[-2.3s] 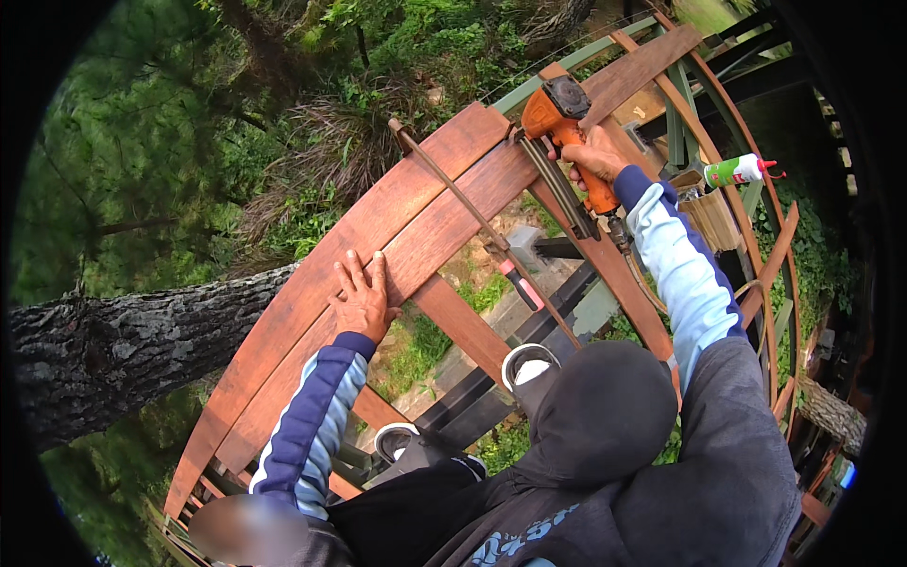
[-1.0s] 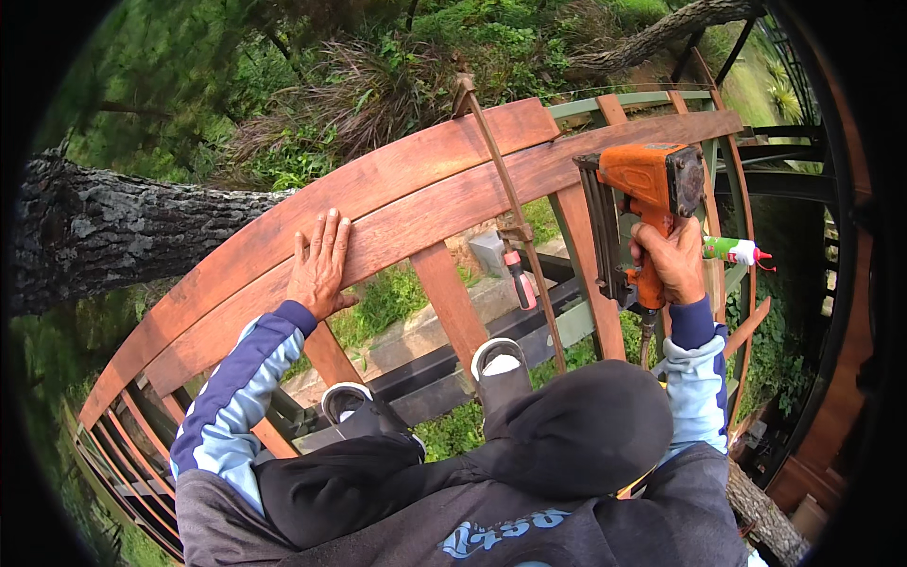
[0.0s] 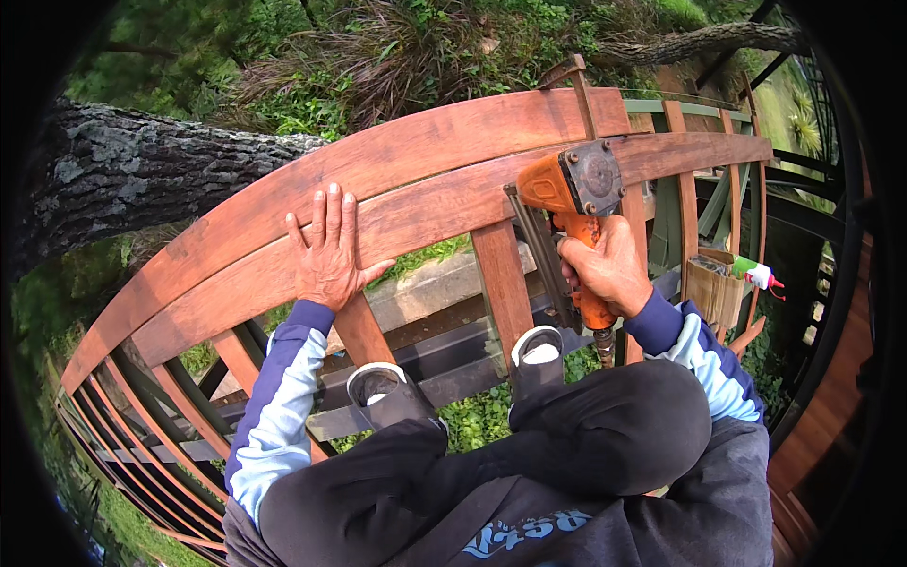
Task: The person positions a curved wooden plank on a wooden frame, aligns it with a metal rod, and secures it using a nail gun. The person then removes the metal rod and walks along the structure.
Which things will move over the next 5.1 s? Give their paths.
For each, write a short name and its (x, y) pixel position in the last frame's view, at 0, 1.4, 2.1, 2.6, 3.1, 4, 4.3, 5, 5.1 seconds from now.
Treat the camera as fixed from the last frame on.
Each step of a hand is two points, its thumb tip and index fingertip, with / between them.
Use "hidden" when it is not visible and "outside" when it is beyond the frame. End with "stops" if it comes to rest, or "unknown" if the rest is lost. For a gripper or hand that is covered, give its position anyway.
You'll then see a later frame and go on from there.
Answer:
orange nail gun: (574, 215) (554, 206) (546, 199) (573, 206) (577, 220) (578, 227) (576, 231) stops
right hand: (566, 243)/(568, 259) (547, 233)/(560, 251) (539, 229)/(560, 248) (561, 237)/(556, 241) (565, 247)/(560, 250) (567, 253)/(556, 242) (566, 258)/(555, 246) (561, 255)/(558, 262) (562, 254)/(565, 269)

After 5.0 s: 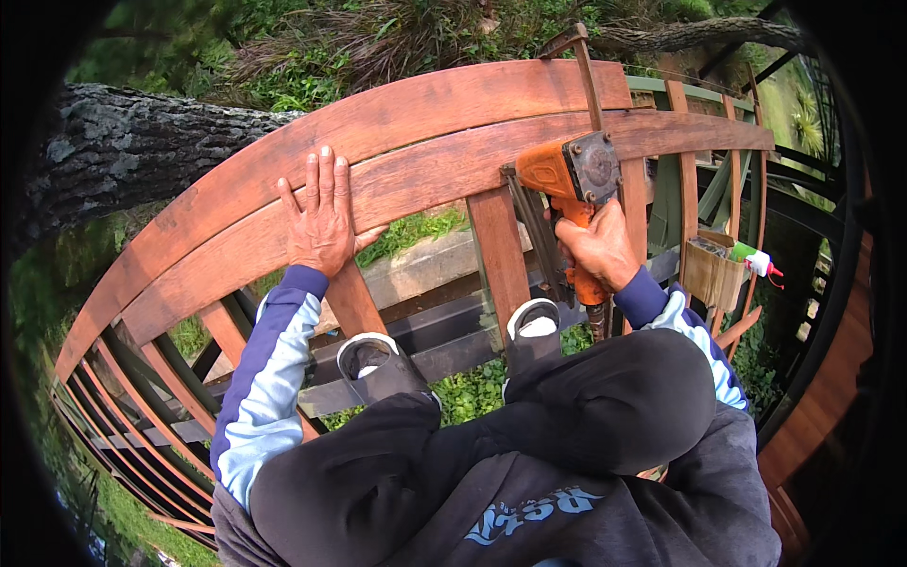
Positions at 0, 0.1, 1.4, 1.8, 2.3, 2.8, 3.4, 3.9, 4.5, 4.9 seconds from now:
orange nail gun: (570, 201) (571, 198) (547, 200) (541, 202) (573, 204) (573, 209) (588, 202) (588, 207) (477, 196) (566, 183)
right hand: (560, 223)/(558, 231) (562, 223)/(565, 238) (545, 229)/(564, 241) (540, 227)/(548, 238) (570, 233)/(559, 218) (568, 236)/(558, 224) (578, 229)/(571, 221) (581, 233)/(567, 205) (484, 230)/(458, 210) (562, 224)/(539, 190)

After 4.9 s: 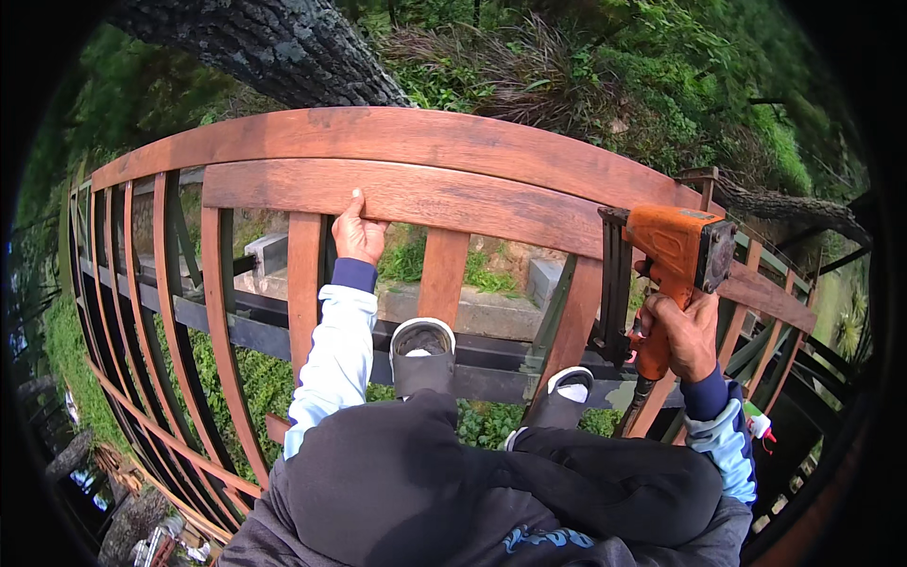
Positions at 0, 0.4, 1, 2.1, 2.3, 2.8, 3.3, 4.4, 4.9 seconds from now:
orange nail gun: (669, 275) (726, 314) (759, 391) (723, 405) stops
left hand: (356, 193)/(358, 190) (345, 190)/(346, 186) (419, 221)/(380, 173) (454, 208)/(479, 163) (455, 200)/(480, 163) (455, 204)/(484, 165) (465, 213)/(492, 167) (472, 206)/(499, 173) unknown
right hand: (655, 302)/(647, 272) (704, 333)/(704, 308) (747, 398)/(762, 372) (710, 407)/(713, 399) (710, 405)/(714, 390) (714, 402)/(710, 402) (707, 403)/(711, 388) (716, 400)/(711, 400) (709, 400)/(705, 399)

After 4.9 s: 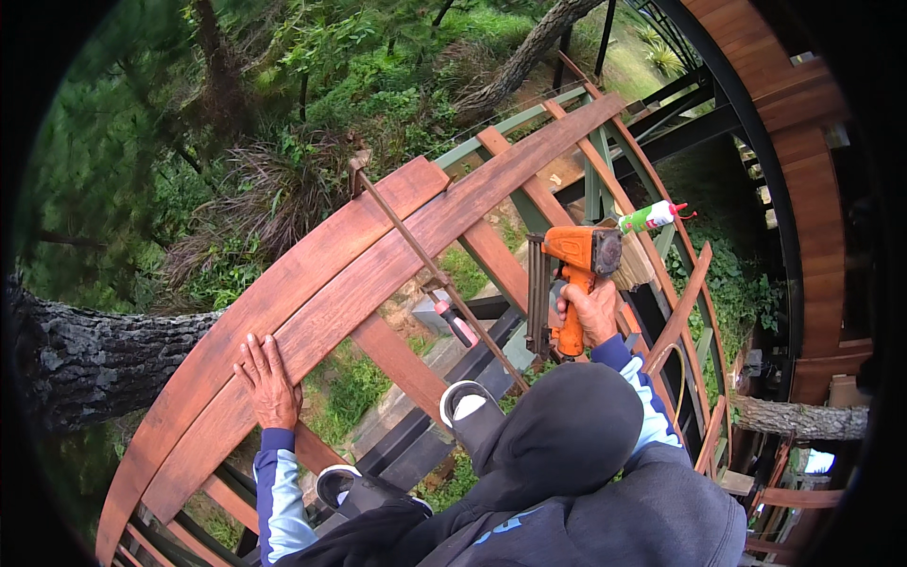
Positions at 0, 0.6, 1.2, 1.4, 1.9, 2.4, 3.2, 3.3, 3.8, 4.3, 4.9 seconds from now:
orange nail gun: (574, 274) (574, 277) (576, 273) (573, 274) (577, 276) (592, 291) (556, 285) (554, 286) (542, 293) (545, 294) (552, 291)
right hand: (565, 288)/(563, 290) (565, 289)/(560, 279) (569, 285)/(567, 283) (567, 286)/(565, 286) (571, 286)/(568, 294) (585, 300)/(585, 313) (559, 292)/(553, 298) (556, 292)/(549, 299) (543, 304)/(554, 303) (543, 306)/(561, 294) (452, 326)/(437, 333)

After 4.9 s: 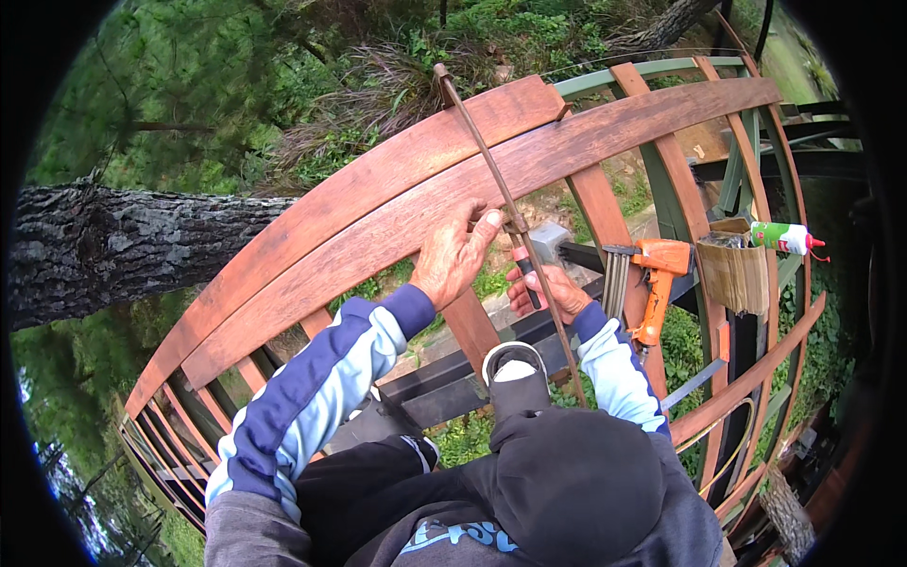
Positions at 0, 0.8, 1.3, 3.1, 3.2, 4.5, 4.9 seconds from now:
metal bar clamp with pink handle: (514, 220) (524, 192) (525, 191) (485, 219) (484, 218) (420, 219) (415, 223)
left hand: (493, 217)/(481, 210) (523, 181)/(527, 198) (525, 181)/(527, 199) (487, 211)/(511, 227) (483, 213)/(508, 229) (425, 225)/(455, 237) (416, 226)/(447, 238)
right hand: (529, 277)/(513, 278) (547, 274)/(532, 279) (549, 279)/(531, 284) (544, 289)/(534, 290) (544, 287)/(535, 285) (564, 112)/(573, 116) (559, 111)/(569, 112)

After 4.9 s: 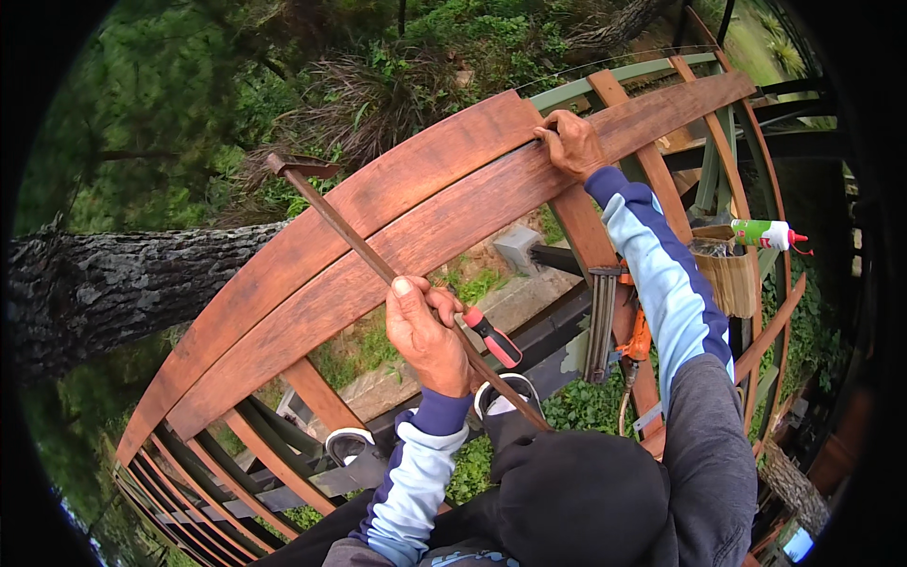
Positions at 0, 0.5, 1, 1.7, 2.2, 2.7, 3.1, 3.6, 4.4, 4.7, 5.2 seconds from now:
metal bar clamp with pink handle: (397, 282) (406, 279) (393, 295) (432, 310) (443, 320) (534, 324) (482, 304) (463, 288) (476, 290) (474, 282) (463, 284)
small wooden spacer strip: (547, 126) (561, 107) hidden hidden hidden hidden hidden hidden hidden (466, 177) (465, 190)
left hand: (397, 279)/(430, 286) (406, 275)/(444, 282) (372, 284)/(413, 284) (405, 303)/(445, 290) (436, 302)/(452, 312) (561, 331)/(560, 335) (503, 304)/(508, 310) (474, 285)/(470, 281) (481, 283)/(481, 286) (482, 288)/(484, 290) (405, 276)/(400, 281)
right hand: (536, 127)/(546, 127) (580, 115)/(561, 106) (548, 361)/(558, 365) (536, 419)/(546, 427) (516, 424)/(542, 419) (551, 430)/(568, 435) (538, 401)/(557, 405) (514, 370)/(532, 369) (551, 278)/(548, 249) (488, 200)/(470, 176) (483, 216)/(491, 182)

